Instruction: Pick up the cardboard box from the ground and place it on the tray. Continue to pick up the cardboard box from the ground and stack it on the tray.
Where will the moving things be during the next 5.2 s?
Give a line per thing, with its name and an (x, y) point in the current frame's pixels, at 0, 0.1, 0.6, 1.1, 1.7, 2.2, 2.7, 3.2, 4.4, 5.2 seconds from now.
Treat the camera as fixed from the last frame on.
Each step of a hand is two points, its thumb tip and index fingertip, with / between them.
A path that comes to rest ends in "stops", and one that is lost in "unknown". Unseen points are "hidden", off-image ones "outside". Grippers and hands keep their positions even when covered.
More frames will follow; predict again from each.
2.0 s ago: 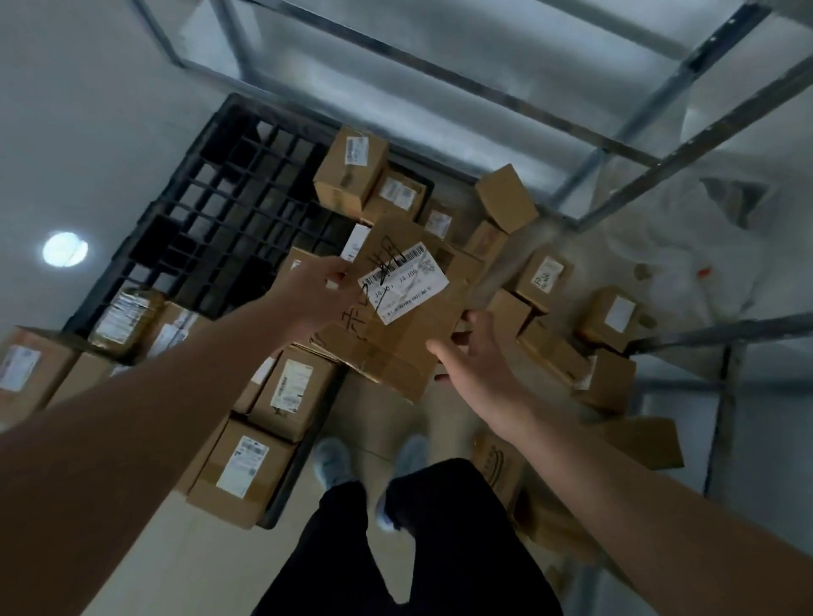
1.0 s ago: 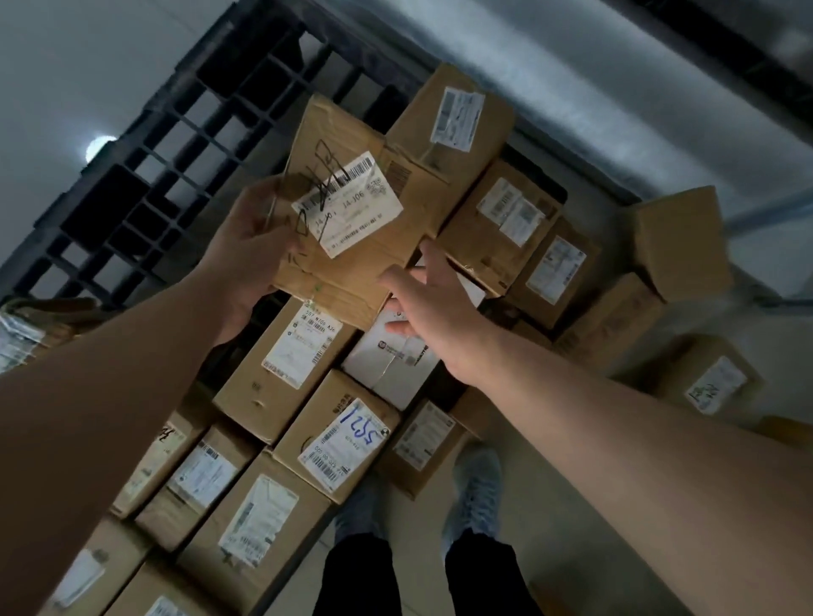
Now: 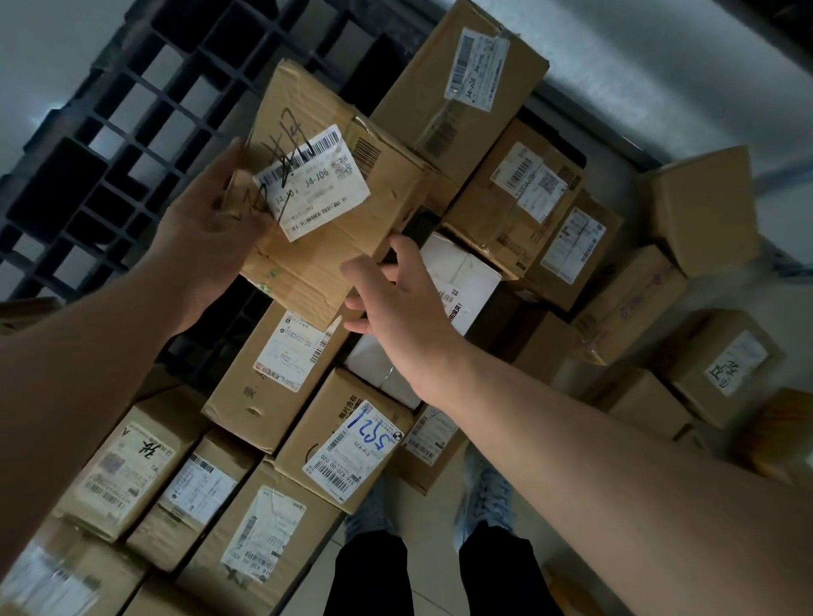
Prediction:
cardboard box with black handwriting and white label: (328, 197) (322, 191) (337, 187) (370, 201) (381, 211) (383, 213) (375, 220) stops
left hand: (270, 220)/(248, 142) (261, 214)/(238, 138) (285, 202)/(255, 128) (317, 228)/(303, 153) (333, 275)/(335, 203) (337, 274)/(345, 202) (359, 290)/(366, 175) unknown
right hand: (345, 274)/(355, 240) (341, 269)/(352, 235) (363, 232)/(373, 229) (386, 252)/(415, 230) (386, 263)/(399, 252) (372, 293)/(384, 283) (433, 364)/(449, 274) unknown

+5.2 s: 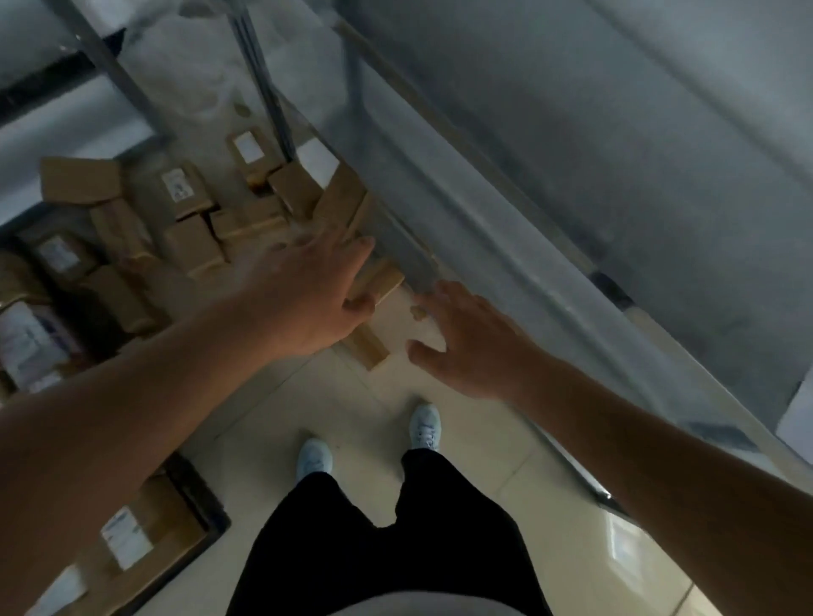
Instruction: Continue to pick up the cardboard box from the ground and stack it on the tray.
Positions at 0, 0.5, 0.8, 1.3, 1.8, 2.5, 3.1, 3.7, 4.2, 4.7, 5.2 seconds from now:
brown cardboard box with large shipping label: (381, 279) (381, 279) (381, 279) (375, 279) (371, 274) (324, 239) (213, 153) hidden hidden hidden hidden
left hand: (379, 292)/(368, 233) (367, 294)/(360, 268) (358, 302)/(352, 281) (367, 303)/(363, 274) (372, 299)/(360, 269) (306, 244)/(305, 249) (169, 202)/(152, 185) unknown
right hand: (405, 343)/(413, 291) (381, 322)/(385, 300) (366, 312)/(372, 293) (377, 299)/(379, 284) (378, 301)/(383, 278) (331, 250)/(352, 238) (250, 226)/(292, 101) unknown

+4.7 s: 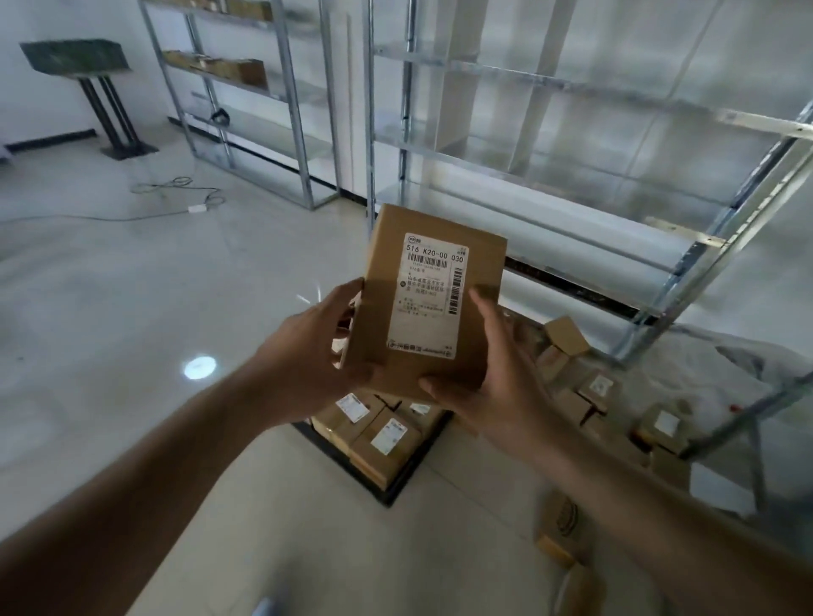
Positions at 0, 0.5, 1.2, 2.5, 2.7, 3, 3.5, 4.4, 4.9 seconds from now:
brown cardboard box with large shipping label: (426, 301) (275, 260) (293, 199) (310, 294) (315, 303) (319, 319) (319, 328) (315, 322) (313, 326)
left hand: (380, 371)/(370, 278) (236, 309)/(242, 242) (259, 216)/(267, 185) (294, 292)/(300, 287) (296, 301)/(303, 298) (302, 314)/(308, 312) (302, 324)/(309, 321) (307, 314)/(319, 308) (309, 249)/(323, 245)

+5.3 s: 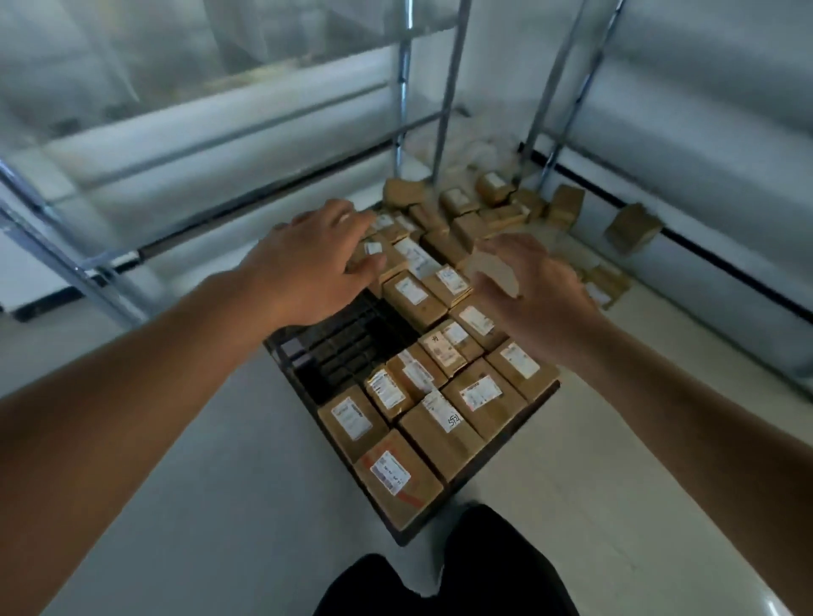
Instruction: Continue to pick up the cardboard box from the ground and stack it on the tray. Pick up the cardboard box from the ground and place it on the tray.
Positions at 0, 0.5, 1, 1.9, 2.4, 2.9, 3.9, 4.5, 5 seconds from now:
printed cardboard box with orange tape: (557, 277) (557, 277) (557, 277) (557, 277) (557, 277) (557, 277) (554, 278) (549, 273) (554, 228)
left hand: (388, 253)/(370, 211) outside/(731, 55) outside outside outside/(801, 68) (678, 127)/(658, 119) (574, 259)/(560, 251) (563, 258)/(557, 255) (575, 206)/(558, 205)
right hand: (473, 270)/(475, 237) outside outside outside outside (701, 132)/(687, 132) (584, 252)/(575, 250) (574, 249)/(567, 246) (589, 206)/(583, 201)

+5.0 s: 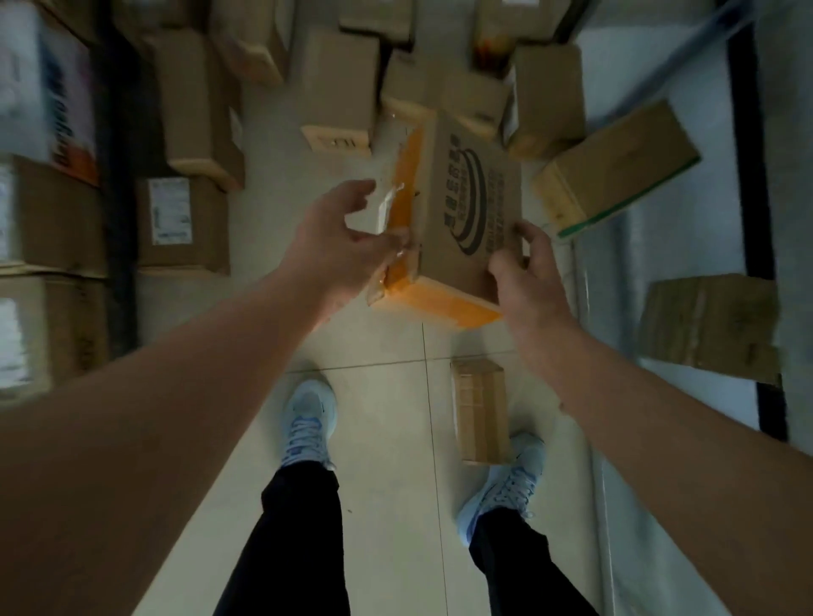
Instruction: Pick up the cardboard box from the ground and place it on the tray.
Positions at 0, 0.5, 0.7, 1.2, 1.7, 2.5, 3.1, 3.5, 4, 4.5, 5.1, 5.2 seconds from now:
printed cardboard box with orange tape: (447, 222) outside hidden hidden hidden hidden hidden hidden hidden outside outside outside

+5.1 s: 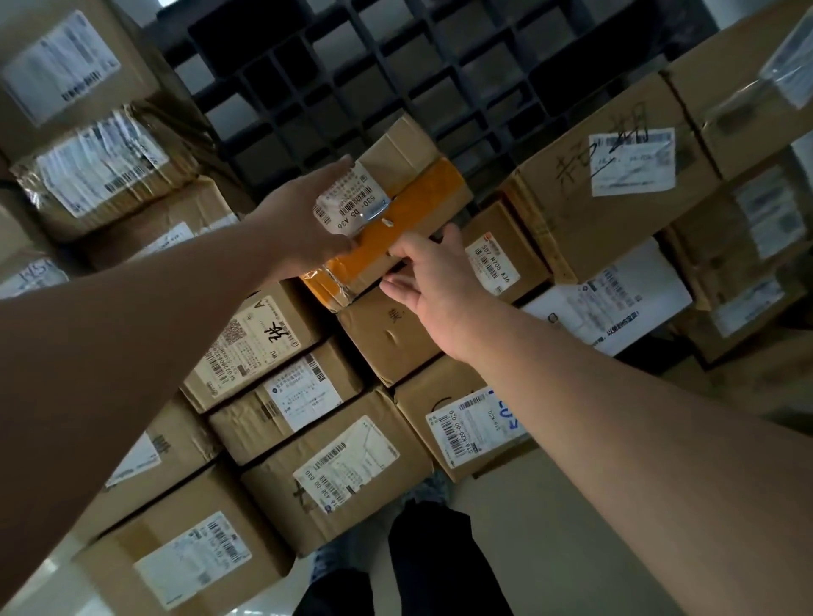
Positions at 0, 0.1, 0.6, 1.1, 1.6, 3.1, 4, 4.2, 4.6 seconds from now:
printed cardboard box with orange tape: (379, 212) (381, 215) (392, 218) (393, 220) (510, 297) hidden hidden hidden hidden
left hand: (354, 245)/(345, 152) (355, 248)/(348, 156) (362, 248)/(366, 154) (362, 247)/(373, 145) (540, 343)/(603, 207) outside outside outside outside
right hand: (390, 253)/(409, 226) (391, 255)/(410, 226) (398, 272)/(430, 242) (397, 269)/(414, 244) (542, 395)/(583, 306) outside outside outside outside

